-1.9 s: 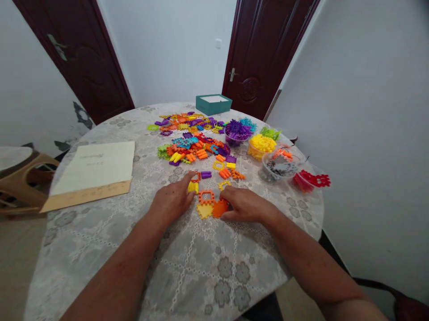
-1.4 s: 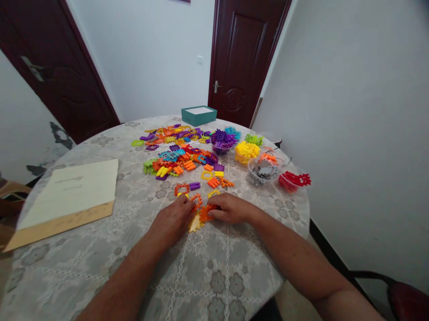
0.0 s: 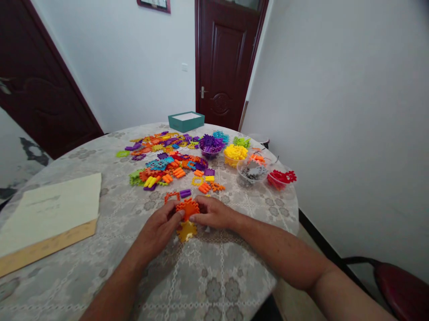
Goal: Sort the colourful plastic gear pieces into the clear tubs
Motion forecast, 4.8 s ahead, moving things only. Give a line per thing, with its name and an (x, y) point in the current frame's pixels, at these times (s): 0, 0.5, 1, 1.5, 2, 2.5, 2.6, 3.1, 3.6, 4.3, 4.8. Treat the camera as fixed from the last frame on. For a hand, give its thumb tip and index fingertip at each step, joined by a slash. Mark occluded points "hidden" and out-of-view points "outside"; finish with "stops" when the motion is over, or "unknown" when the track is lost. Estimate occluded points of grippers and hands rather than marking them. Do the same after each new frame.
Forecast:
solid orange square gear piece: (188, 210) (168, 203) (173, 204) (175, 206) (179, 208) (179, 215) (180, 214) (188, 214) (199, 197) (262, 149) (260, 156)
orange toothed gear piece: (217, 187) (217, 187) (218, 187) (209, 191) (196, 202) (183, 210) (184, 209) (188, 210) (199, 194) (264, 147) hidden
left hand: (185, 211)/(187, 212) (167, 204)/(169, 203) (172, 205)/(173, 203) (174, 206)/(176, 204) (181, 207)/(181, 206) (185, 213)/(186, 208) (185, 213)/(185, 208) (193, 221)/(187, 219) (168, 203)/(167, 207) (167, 207)/(167, 207) (167, 207)/(166, 208)
right hand: (189, 223)/(190, 214) (218, 189)/(214, 183) (217, 191)/(216, 180) (208, 198)/(207, 188) (196, 211)/(192, 195) (190, 222)/(183, 204) (190, 220)/(185, 201) (193, 218)/(192, 215) (202, 199)/(199, 192) (265, 149)/(265, 145) (267, 155)/(269, 153)

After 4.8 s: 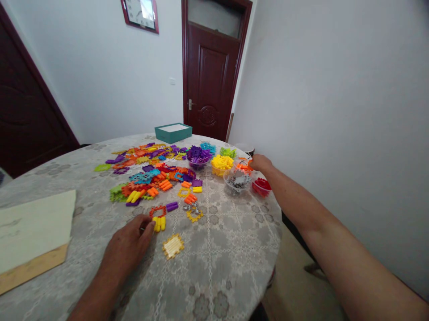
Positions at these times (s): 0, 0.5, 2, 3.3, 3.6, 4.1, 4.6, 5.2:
solid yellow square gear piece: (173, 246) (173, 246) (173, 246) (173, 246) (173, 246) (177, 247) (176, 234) (177, 225)
yellow square gear frame: (194, 215) (194, 215) (188, 219) (173, 229) (177, 236) (180, 242) (177, 232) (179, 223)
yellow double-tube connector: (159, 224) (159, 224) (156, 222) hidden (164, 231) stops
left hand: (154, 223)/(153, 224) (153, 223)/(153, 222) (152, 227)/(155, 212) unknown
right hand: (252, 165)/(254, 162) (247, 159)/(244, 158) (191, 227)/(193, 223) (174, 229)/(179, 225) (179, 233)/(185, 228) (181, 239)/(184, 236) (179, 233)/(182, 229) (181, 222)/(183, 220)

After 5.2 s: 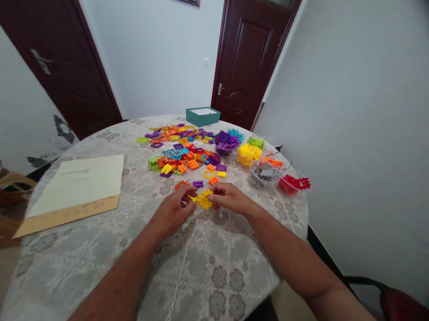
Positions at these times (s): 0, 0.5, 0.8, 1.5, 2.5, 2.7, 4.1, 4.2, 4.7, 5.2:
solid yellow square gear piece: (204, 200) (258, 147) (257, 150) hidden hidden hidden hidden hidden hidden hidden
yellow square gear frame: (205, 198) (259, 146) (257, 149) hidden hidden hidden hidden hidden hidden hidden
yellow double-tube connector: (193, 200) (191, 196) (190, 197) (191, 196) (191, 197) (191, 197) (194, 199) (193, 197) (197, 202) (250, 152)
left hand: (194, 202)/(197, 191) (188, 201)/(187, 188) (187, 201)/(187, 191) (188, 202)/(188, 191) (187, 204)/(189, 193) (189, 205)/(190, 192) (198, 204)/(199, 197) (197, 205)/(197, 195) (197, 205)/(197, 192) (191, 194)/(190, 193)
right hand: (207, 198)/(208, 196) (263, 147)/(262, 145) (262, 151)/(261, 147) (264, 155)/(262, 151) (260, 157)/(261, 159) (262, 153)/(263, 154) (202, 209)/(199, 203) (200, 211)/(196, 201) (200, 212)/(197, 200) (247, 154)/(249, 149)

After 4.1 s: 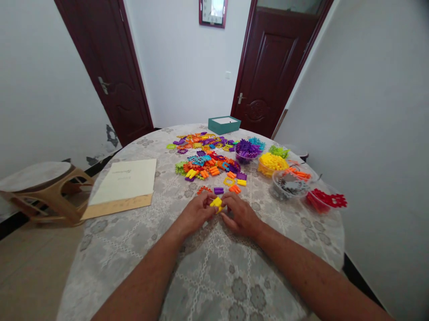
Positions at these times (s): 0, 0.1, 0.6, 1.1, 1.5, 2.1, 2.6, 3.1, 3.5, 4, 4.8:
yellow double-tube connector: (217, 203) (216, 202) (219, 207) (274, 160) (277, 157) hidden hidden hidden hidden hidden hidden
left hand: (221, 209)/(221, 202) (219, 209)/(219, 200) (219, 209)/(219, 197) (214, 199)/(212, 197) (214, 200)/(212, 199) (212, 199)/(212, 199) (210, 199)/(211, 199) (213, 198)/(212, 202) (213, 200)/(210, 203) (214, 201)/(210, 204) (211, 198)/(208, 201)
right hand: (224, 214)/(221, 208) (222, 216)/(219, 205) (222, 216)/(220, 205) (270, 163)/(272, 158) (278, 156)/(285, 155) (275, 155)/(274, 153) (232, 191)/(231, 183) (234, 188)/(233, 181) stops

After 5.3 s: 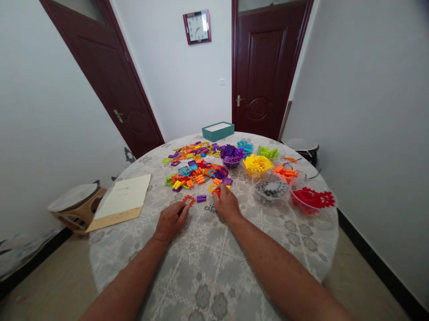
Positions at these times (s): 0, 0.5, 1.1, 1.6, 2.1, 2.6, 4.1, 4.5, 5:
orange double-tube connector: (217, 191) (215, 191) (209, 193) (196, 195) (193, 194) (192, 195) (193, 191) (195, 192) (196, 194)
orange double-tube connector: (217, 181) (217, 181) (217, 181) (217, 181) (217, 181) (217, 181) (211, 180) (203, 190) (209, 216)
left hand: (189, 207)/(188, 209) (190, 209)/(190, 212) (201, 200)/(202, 192) (197, 197)/(201, 199) (198, 196)/(199, 196) (199, 197)/(200, 196) (197, 194)/(200, 192) (199, 198)/(201, 191) (201, 199)/(202, 196)
right hand: (216, 194)/(217, 190) (216, 194)/(216, 188) (215, 192)/(214, 191) (203, 198)/(204, 199) (207, 195)/(205, 198) (220, 185)/(220, 181) (209, 183)/(212, 178) (199, 195)/(204, 191) (207, 193)/(205, 189)

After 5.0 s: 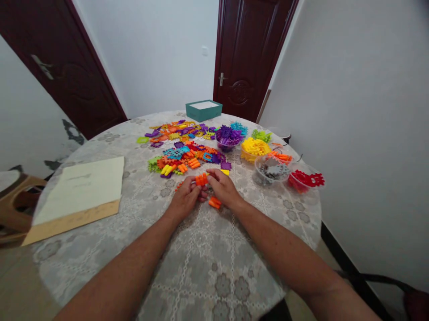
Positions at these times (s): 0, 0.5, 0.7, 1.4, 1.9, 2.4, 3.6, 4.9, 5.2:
orange double-tube connector: (200, 180) (201, 179) (201, 178) (231, 159) (288, 147) hidden hidden hidden hidden
orange double-tube connector: (214, 203) (211, 205) (209, 183) (237, 160) (290, 147) hidden hidden hidden hidden
orange double-tube connector: (194, 163) (194, 163) (194, 163) (194, 163) (194, 163) (194, 163) (186, 172) (280, 138) (283, 148)
left hand: (205, 186)/(203, 182) (203, 183)/(203, 182) (204, 182)/(204, 180) (202, 181)/(202, 187) (204, 185)/(203, 192) (204, 186)/(205, 192) (215, 202)/(212, 206) (214, 198)/(211, 202) (214, 199)/(211, 202)
right hand: (209, 179)/(206, 174) (211, 207)/(210, 205) (209, 190)/(209, 193) (231, 161)/(229, 155) (286, 149)/(289, 143) (238, 152)/(233, 149) (186, 177)/(181, 174) (276, 139)/(277, 136) (282, 147)/(284, 145)

